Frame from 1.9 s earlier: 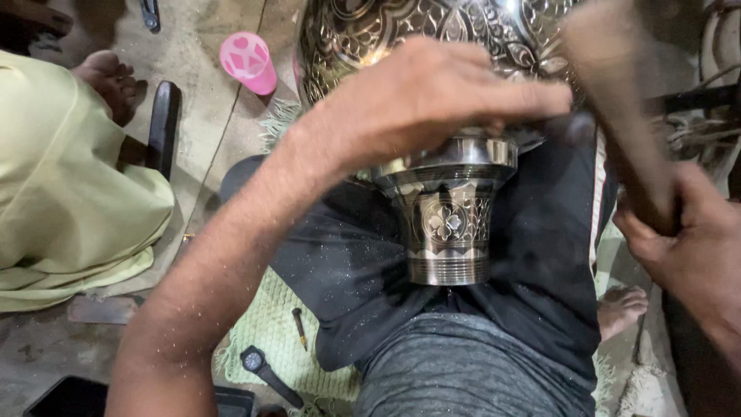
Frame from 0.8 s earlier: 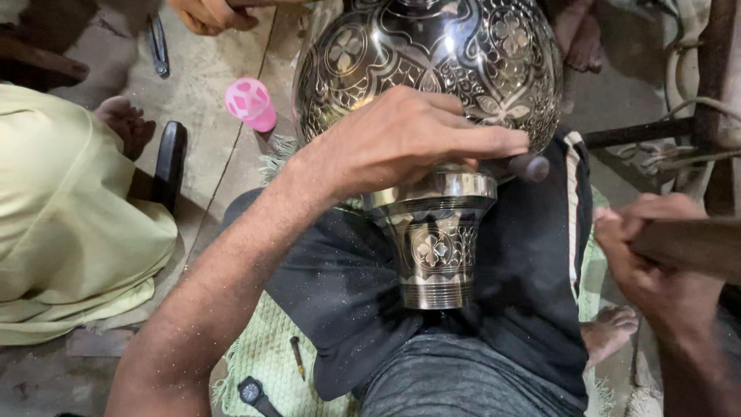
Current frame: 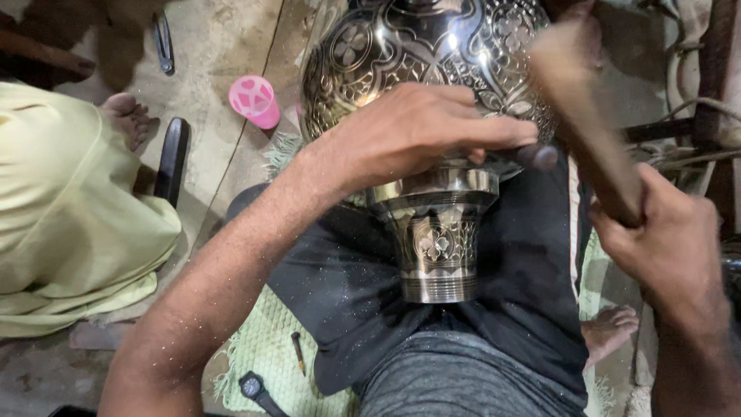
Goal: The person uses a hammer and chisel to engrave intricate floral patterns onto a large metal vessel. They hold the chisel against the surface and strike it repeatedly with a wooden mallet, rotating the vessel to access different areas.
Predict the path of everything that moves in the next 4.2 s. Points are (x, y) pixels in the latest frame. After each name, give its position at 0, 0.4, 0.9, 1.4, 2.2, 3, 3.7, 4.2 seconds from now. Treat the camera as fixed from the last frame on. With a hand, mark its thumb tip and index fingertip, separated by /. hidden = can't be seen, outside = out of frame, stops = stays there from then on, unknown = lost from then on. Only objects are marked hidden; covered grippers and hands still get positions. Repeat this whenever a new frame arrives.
dark metal chisel: (521, 154) (519, 151) (509, 148) (500, 118) (517, 154) (517, 149) (509, 167) (501, 170)
wooden mallet stick: (588, 127) (598, 152) (603, 130) (598, 142) (570, 174) (597, 161) (715, 219) (620, 170)
left hand: (477, 143)/(536, 136) (482, 136)/(531, 136) (467, 145)/(509, 128) (443, 128)/(495, 117) (473, 145)/(527, 144) (478, 136)/(533, 139) (470, 149)/(529, 152) (467, 168)/(526, 159)
right hand: (598, 212)/(617, 190) (591, 199)/(613, 191) (599, 201)/(615, 170) (594, 216)/(617, 198) (557, 238)/(567, 219) (566, 223)/(580, 208) (573, 211)/(600, 207) (575, 206)/(595, 200)

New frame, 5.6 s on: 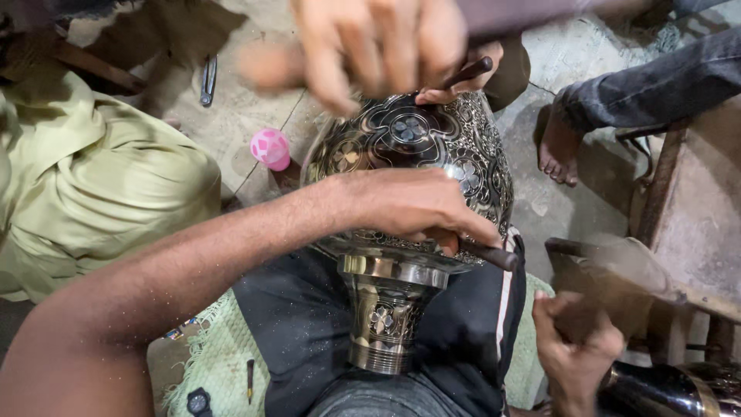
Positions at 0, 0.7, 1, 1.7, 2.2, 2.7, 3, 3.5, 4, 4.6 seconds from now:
dark metal chisel: (486, 253) (481, 262) (477, 266) (468, 263) (475, 273) (480, 264) (475, 268) (441, 181) (226, 300) (292, 200)
wooden mallet stick: (602, 290) (536, 290) (627, 334) (525, 288) (620, 355) (524, 259) (533, 299) (579, 326) (498, 314) (522, 246)
left hand: (458, 236)/(508, 248) (454, 251)/(499, 257) (452, 263)/(496, 260) (447, 263)/(481, 264) (449, 264)/(490, 268) (448, 256)/(488, 258) (445, 257)/(487, 266) (413, 198)/(462, 172) (243, 295)/(236, 282) (307, 214)/(292, 181)
right hand: (543, 300)/(555, 307) (504, 309)/(517, 310) (528, 306)/(545, 314) (516, 305)/(527, 303) (538, 300)/(555, 312) (507, 300)/(519, 282) (505, 298)/(521, 293) (492, 317)/(507, 323) (455, 329)/(468, 322) (530, 307)/(543, 275)

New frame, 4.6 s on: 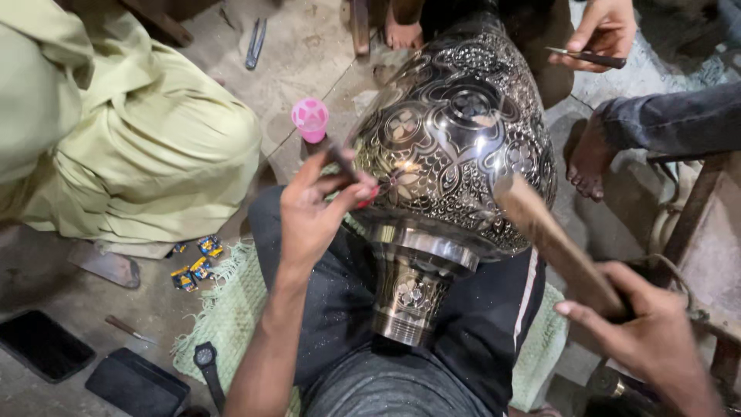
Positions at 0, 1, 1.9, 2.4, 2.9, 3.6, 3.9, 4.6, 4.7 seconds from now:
engraved metal vessel: (449, 162) (445, 176) (480, 187) (471, 172) (498, 173) (489, 177) (497, 191) stops
dark metal chisel: (348, 170) hidden hidden (384, 281) (371, 280) (339, 269) (370, 249) (497, 169) (548, 196)
wooden mallet stick: (562, 249) (557, 379) (557, 379) (557, 379) (557, 379) (557, 379) (521, 388) (534, 386) (550, 367)
left hand: (361, 187)/(351, 151) (356, 273)/(387, 281) (405, 271)/(417, 272) (422, 292)/(419, 279) (408, 293)/(380, 275) (361, 262)/(350, 246) (300, 227)/(276, 209) (500, 201)/(517, 161) (535, 225)/(571, 186)
right hand: (562, 309)/(577, 280) (469, 373)/(478, 343) (448, 327)/(450, 281) (447, 339)/(455, 277) (451, 347)/(439, 283) (436, 351)/(436, 317) (507, 384)/(519, 378) (518, 416)/(510, 399) (519, 401)/(516, 386)

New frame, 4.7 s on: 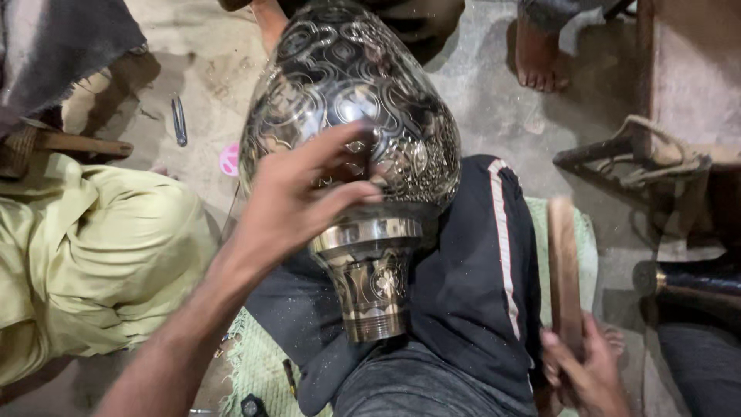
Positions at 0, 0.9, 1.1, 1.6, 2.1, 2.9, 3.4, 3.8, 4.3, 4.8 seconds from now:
dark metal chisel: (359, 156) (455, 191) (457, 186) (454, 184) (454, 183) (452, 192) (450, 193) (445, 179) (448, 184) (449, 194)
wooden mallet stick: (565, 290) (502, 206) (493, 213) (560, 223) (513, 200) (570, 236) (563, 231) (489, 188) (543, 194) (472, 187)
left hand: (368, 189)/(373, 133) (430, 191)/(461, 179) (430, 188)/(461, 178) (423, 178)/(461, 168) (431, 191)/(453, 173) (428, 200)/(453, 175) (425, 199)/(453, 180) (420, 180)/(444, 163) (425, 192)/(447, 172) (421, 197)/(443, 182)
right hand: (562, 334)/(558, 317) (499, 279)/(513, 257) (511, 276)/(515, 255) (516, 251)/(525, 235) (517, 256)/(532, 257) (511, 254)/(516, 248) (510, 246)/(525, 236) (510, 250)/(518, 226) (516, 236)/(533, 233) (489, 250)/(494, 240)

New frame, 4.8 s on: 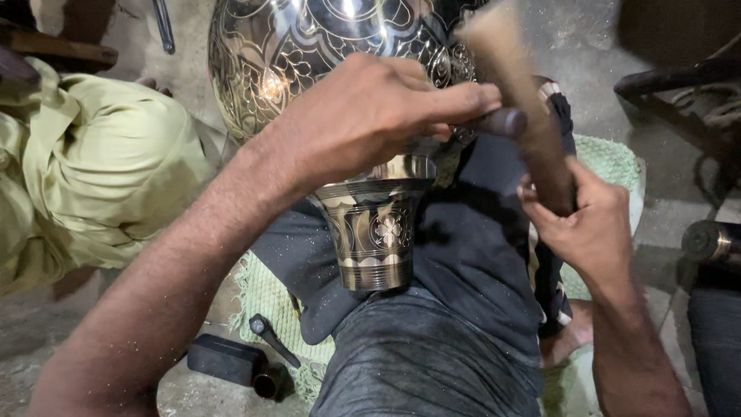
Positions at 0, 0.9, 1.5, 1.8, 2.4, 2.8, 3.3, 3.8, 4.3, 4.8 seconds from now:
dark metal chisel: (486, 120) (484, 134) (479, 141) (478, 121) (472, 127) (470, 128) (473, 133) (470, 144) (470, 150) (461, 125)
wooden mallet stick: (521, 110) (608, 134) (663, 191) (566, 139) (619, 121) (529, 127) (650, 141) (562, 144) (548, 162) (565, 124)
left hand: (445, 124)/(479, 102) (447, 143)/(488, 110) (440, 137)/(487, 120) (435, 130)/(484, 106) (433, 137)/(477, 102) (428, 133)/(477, 103) (428, 136)/(472, 114) (431, 157)/(480, 126) (432, 161)/(475, 136) (429, 139)/(473, 118)
right hand: (524, 193)/(533, 180) (548, 195)/(570, 198) (560, 189)/(570, 189) (563, 194)/(575, 177) (569, 175)/(591, 165) (537, 199)/(546, 169) (557, 183)/(572, 175) (555, 183)/(572, 190) (556, 187)/(568, 173) (559, 188)/(571, 163)

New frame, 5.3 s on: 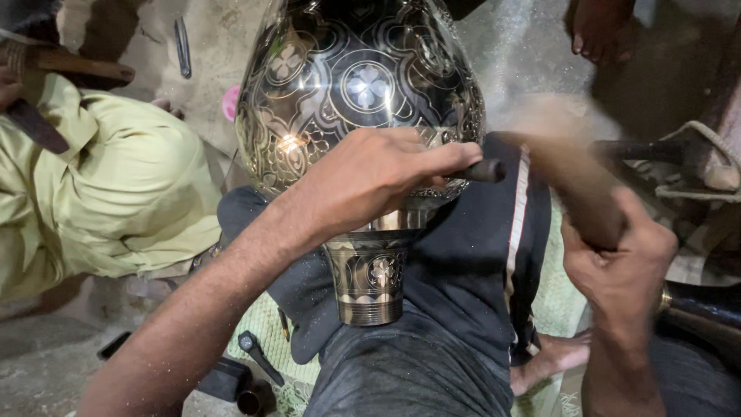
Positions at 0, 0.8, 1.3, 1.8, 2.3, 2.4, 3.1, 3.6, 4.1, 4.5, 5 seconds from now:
dark metal chisel: (472, 170) (472, 176) (472, 184) (462, 192) (472, 197) (454, 194) (471, 178) (429, 104) (443, 169) (452, 184) (449, 185)
wooden mallet stick: (573, 180) (649, 206) (571, 188) (537, 194) (658, 226) (528, 201) (670, 199) (566, 244) (500, 223) (520, 186) (556, 180)
left hand: (438, 171)/(475, 149) (430, 185)/(484, 154) (433, 188)/(477, 169) (433, 176)/(484, 173) (435, 179)/(485, 178) (438, 183)/(481, 181) (438, 178)/(477, 162) (426, 140)/(449, 84) (425, 179)/(460, 163) (426, 187)/(461, 168) (415, 182)/(457, 166)
right hand: (564, 213)/(578, 197) (538, 226)/(557, 220) (539, 223)/(556, 219) (538, 222)/(557, 208) (547, 226)/(565, 219) (553, 226)/(564, 220) (561, 217)/(580, 203) (490, 263)/(507, 254) (505, 275)/(512, 258) (522, 255)/(533, 225) (529, 219)/(540, 211)

